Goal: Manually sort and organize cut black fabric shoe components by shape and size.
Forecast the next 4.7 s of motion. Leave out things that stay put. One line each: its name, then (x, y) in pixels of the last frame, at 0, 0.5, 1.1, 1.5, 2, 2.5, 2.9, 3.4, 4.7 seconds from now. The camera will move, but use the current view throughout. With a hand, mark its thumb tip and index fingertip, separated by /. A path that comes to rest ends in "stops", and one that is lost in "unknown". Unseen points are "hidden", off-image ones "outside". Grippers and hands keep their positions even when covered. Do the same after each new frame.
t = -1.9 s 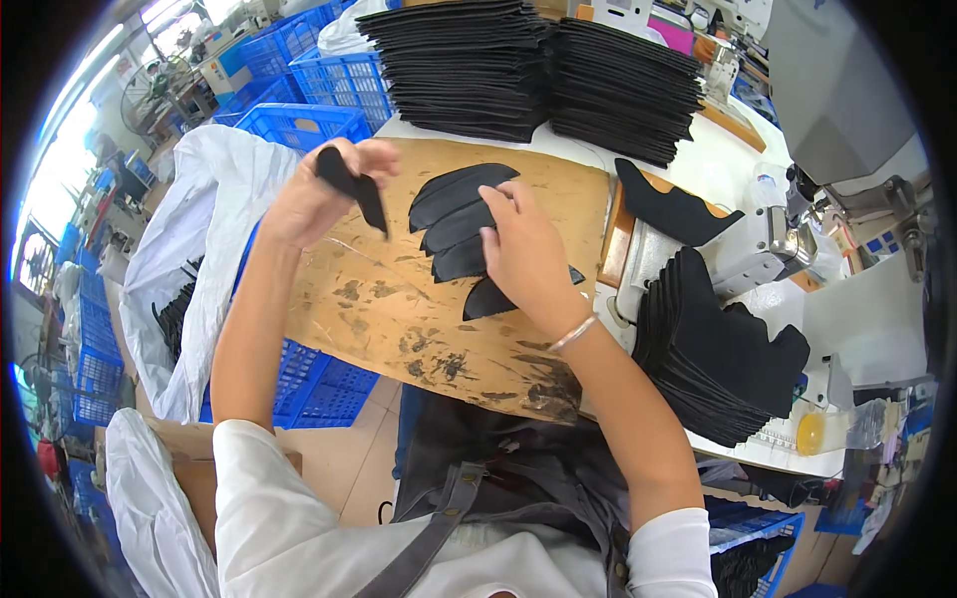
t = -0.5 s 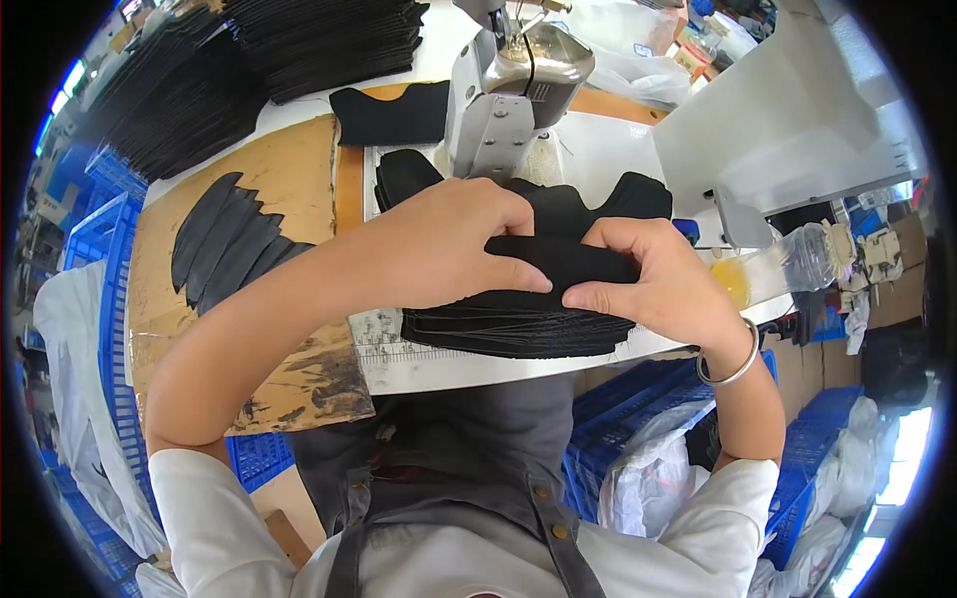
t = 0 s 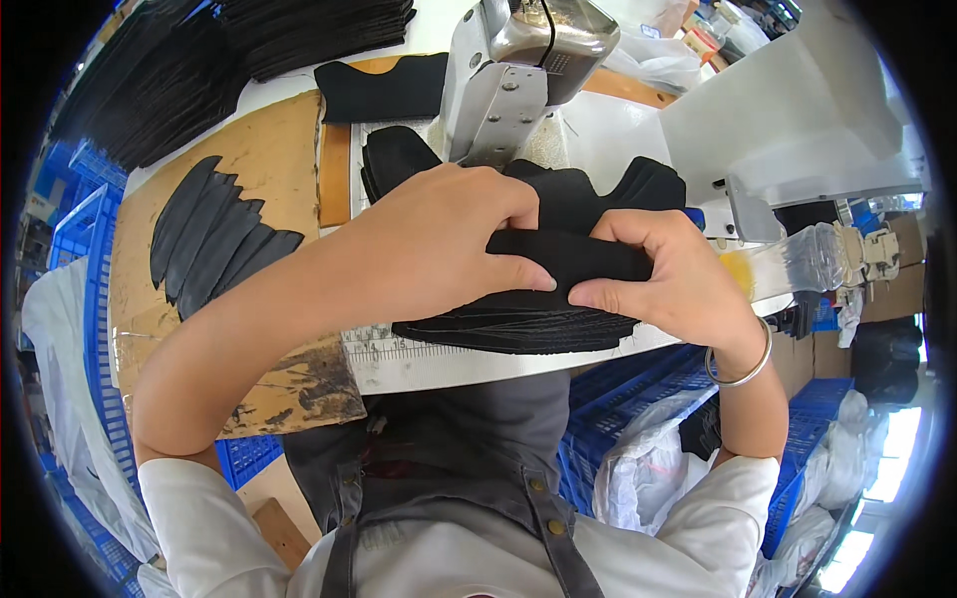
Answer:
small black crescent fabric piece: (559, 260) (557, 256) (538, 264) (538, 262) (594, 256) (594, 271) (597, 276) (593, 274) hidden
large black notched fabric panel: (556, 202) (556, 202) (556, 202) (556, 202) (556, 202) (556, 202) (556, 202) (531, 201) (382, 86)
left hand: (538, 282)/(498, 242) (536, 271)/(502, 230) (500, 271)/(451, 242) (492, 281)/(450, 250) (513, 373)/(585, 244) (508, 397)/(589, 301) (503, 387)/(591, 310) (536, 362)/(599, 255) (242, 233)/(231, 204)
right hand: (577, 301)/(604, 268) (567, 298)/(594, 252) (574, 301)/(607, 261) (574, 300)/(607, 261) (588, 291)/(627, 269) (625, 288)/(655, 288) (624, 292)/(654, 289) (643, 299)/(643, 251) (361, 405)/(325, 367)

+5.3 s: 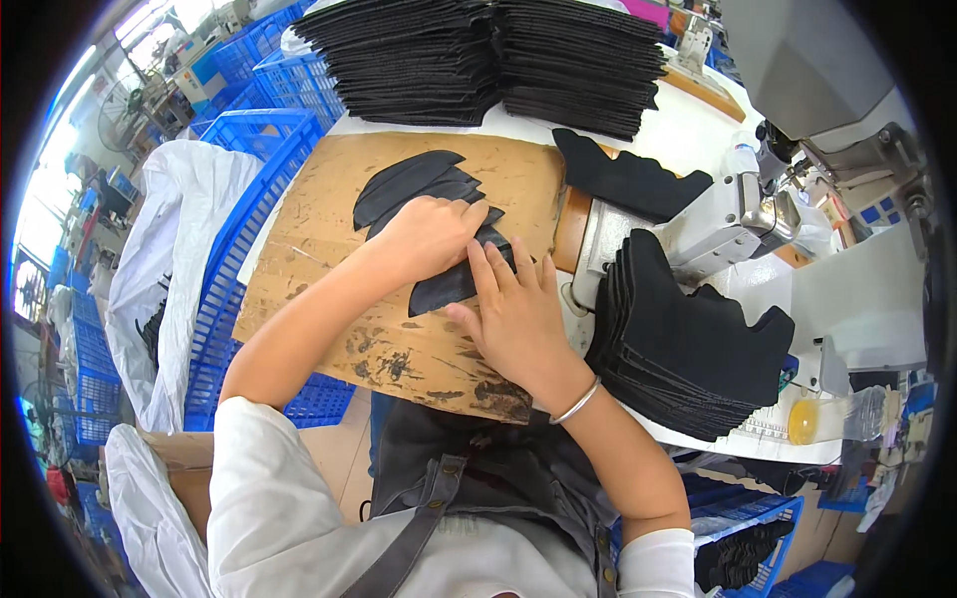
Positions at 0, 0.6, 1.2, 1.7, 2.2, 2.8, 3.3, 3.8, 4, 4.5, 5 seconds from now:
bunch of overlapping black crescent pieces: hidden (424, 201) (412, 184) (366, 183) (333, 93) (452, 311) (453, 307) (455, 300) (453, 301) hidden hidden
small black crescent fabric piece: hidden hidden hidden hidden hidden hidden hidden hidden hidden (236, 302) (440, 357)
left hand: (462, 246)/(469, 217) (370, 202)/(364, 184) (456, 240)/(449, 230) (315, 174)/(316, 189) (286, 55)/(276, 65) (473, 345)/(473, 337) (412, 302)/(408, 307) (474, 349)/(472, 339) (462, 340)/(458, 339) (219, 316)/(220, 314) (420, 340)/(412, 345)
right hand: (449, 306)/(479, 243) (455, 301)/(477, 245) (460, 297)/(475, 249) (462, 296)/(476, 250) (472, 288)/(480, 266) (527, 346)/(507, 291) (521, 346)/(506, 286) (526, 317)/(497, 265) (528, 319)/(507, 264) (511, 309)/(497, 266) (472, 334)/(478, 305)

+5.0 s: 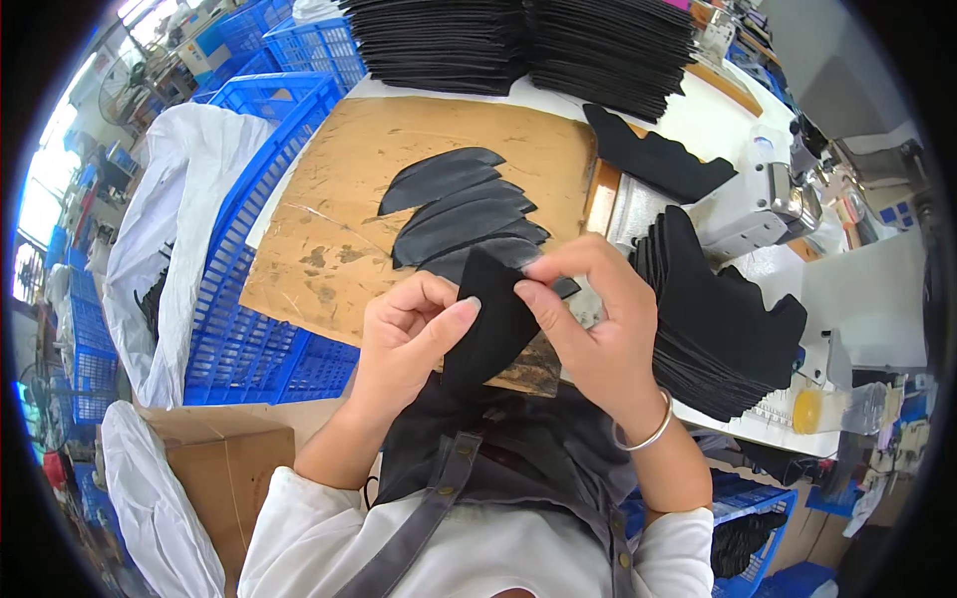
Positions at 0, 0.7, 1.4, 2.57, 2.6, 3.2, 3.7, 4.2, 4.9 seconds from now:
small black crescent fabric piece: (486, 321) (734, 421) (656, 425) (736, 346) (736, 346) (734, 348) (732, 347) (724, 343) (749, 350)
left hand: (462, 304)/(453, 309) (493, 333)/(504, 314) (638, 447)/(634, 413) (718, 351)/(693, 322) (719, 352)/(694, 322) (714, 355)/(691, 318) (710, 340)/(694, 306) (702, 330)/(685, 303) (677, 414)/(745, 343)
right hand: (523, 298)/(533, 268) (758, 428)/(780, 382) (649, 443)/(667, 412) (740, 368)/(752, 356) (738, 368)/(751, 357) (736, 372)/(752, 360) (728, 372)/(749, 341) (730, 375)/(751, 351) (740, 365)/(756, 348)

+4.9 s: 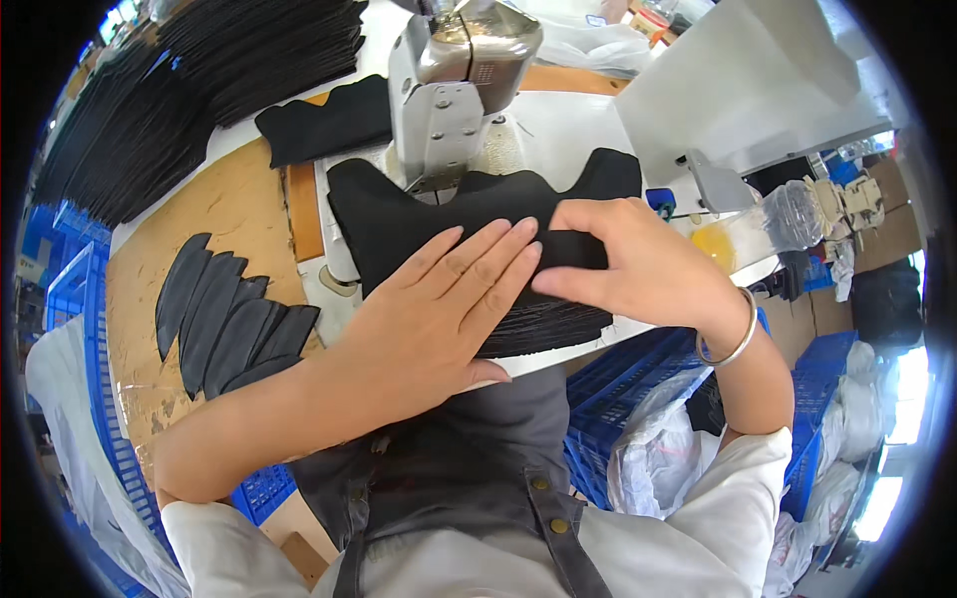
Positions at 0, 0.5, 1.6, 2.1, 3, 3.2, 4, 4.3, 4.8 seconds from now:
large black notched fabric panel: (486, 206) (486, 206) (509, 209) (399, 253) (324, 121) stops
small black crescent fabric piece: hidden hidden hidden hidden (290, 344) (288, 342) (184, 376) (431, 317) (539, 262)
left hand: (499, 384)/(530, 255) (494, 391)/(542, 293) (500, 366)/(556, 287) (307, 310)/(346, 213) (319, 399)/(301, 383) (307, 392)/(299, 382) (182, 397)/(150, 302) (389, 321)/(375, 289) (519, 280)/(467, 276)
right hand: (548, 280)/(566, 241) (584, 264)/(616, 263) (623, 298)/(619, 258) (633, 312)/(651, 287) (376, 401)/(316, 344) (363, 387)/(304, 322) (293, 436)/(243, 352) (482, 343)/(496, 331) (563, 293)/(584, 263)

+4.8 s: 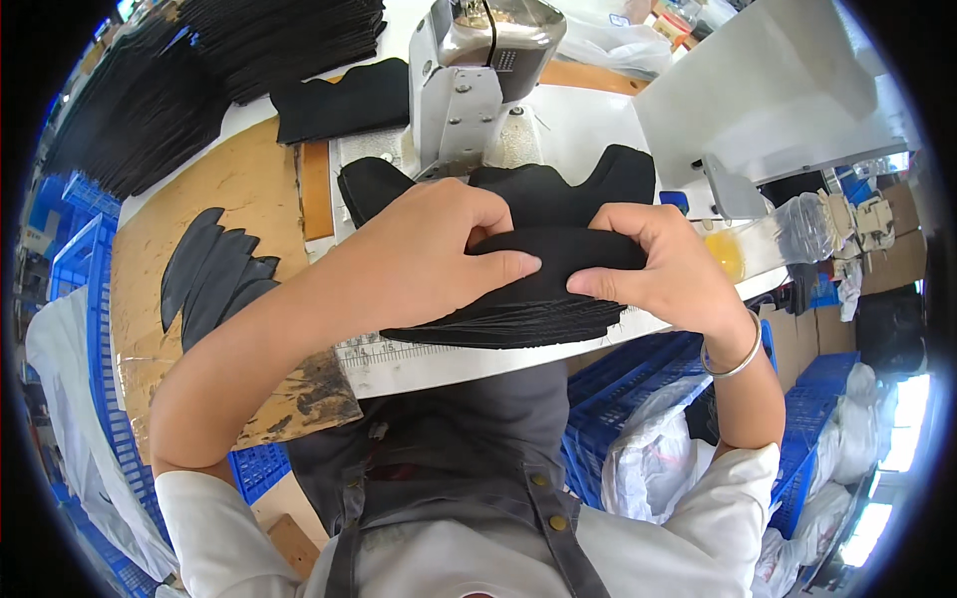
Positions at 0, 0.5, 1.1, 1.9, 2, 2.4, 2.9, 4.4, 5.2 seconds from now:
small black crescent fabric piece: (550, 257) (549, 260) (543, 257) (522, 267) (519, 267) (573, 251) (565, 263) (581, 261) hidden
large black notched fabric panel: (526, 202) (526, 202) (526, 202) (526, 202) (526, 202) (526, 202) (526, 202) (512, 194) (371, 92)
left hand: (529, 273)/(477, 267) (529, 289)/(478, 259) (525, 281)/(475, 246) (480, 278)/(445, 255) (477, 279)/(442, 255) (498, 362)/(562, 260) (495, 388)/(561, 299) (533, 327)/(581, 224) (360, 120)/(353, 93)
right hand: (572, 290)/(595, 262) (571, 290)/(585, 248) (560, 292)/(582, 242) (557, 293)/(591, 245) (556, 293)/(593, 248) (559, 287)/(597, 248) (610, 264)/(636, 263) (632, 271)/(628, 242) (516, 387)/(495, 382)

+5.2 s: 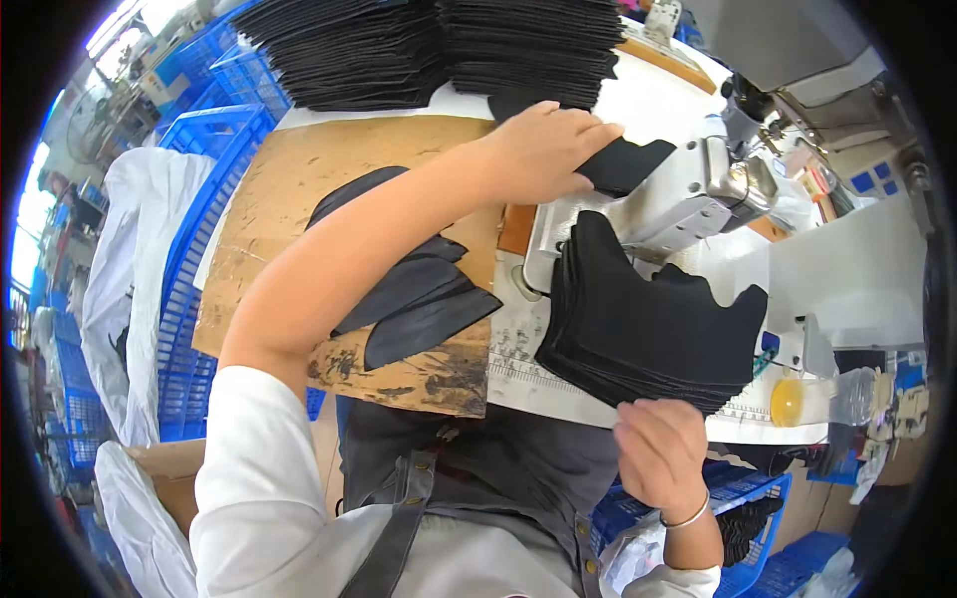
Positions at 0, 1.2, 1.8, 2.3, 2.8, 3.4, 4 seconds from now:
large black notched fabric panel: (610, 157) (582, 152) stops
small black crescent fabric piece: hidden (400, 290) (191, 253) (464, 378) (688, 337) (688, 346) (681, 342)
left hand: (592, 173)/(596, 149) (446, 272)/(447, 256) (146, 237)/(162, 229) (456, 430)/(470, 347) (669, 356)/(631, 324) (664, 362)/(626, 318) (664, 354)/(632, 315)
right hand: (628, 439)/(623, 428) (454, 354)/(472, 289) (451, 322)/(465, 275) (490, 456)/(478, 385) (696, 365)/(710, 360) (691, 374)/(711, 356) (683, 377)/(719, 357)

